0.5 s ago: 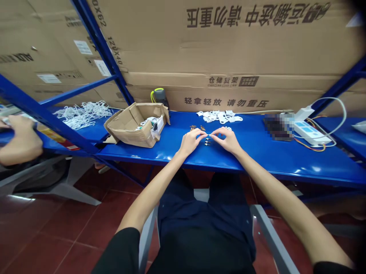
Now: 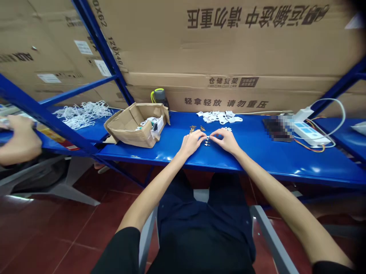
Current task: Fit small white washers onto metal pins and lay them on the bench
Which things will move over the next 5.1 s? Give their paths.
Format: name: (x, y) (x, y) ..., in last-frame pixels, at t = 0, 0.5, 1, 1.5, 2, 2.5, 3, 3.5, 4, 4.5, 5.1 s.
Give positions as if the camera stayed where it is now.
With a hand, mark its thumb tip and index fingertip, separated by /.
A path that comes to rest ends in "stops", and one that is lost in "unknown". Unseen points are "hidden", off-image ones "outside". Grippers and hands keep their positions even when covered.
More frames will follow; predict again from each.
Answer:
left hand: (206, 136)/(206, 137) (201, 135)/(203, 137) (197, 143)/(201, 139) (201, 151)/(201, 141) (205, 155)/(201, 141) (205, 155)/(201, 142) (201, 152)/(199, 145) (194, 145)/(194, 142) (184, 140)/(180, 133) (189, 130)/(187, 131) (212, 135)/(212, 137)
right hand: (210, 136)/(210, 138) (210, 136)/(209, 138) (219, 142)/(218, 135) (218, 155)/(221, 141) unknown

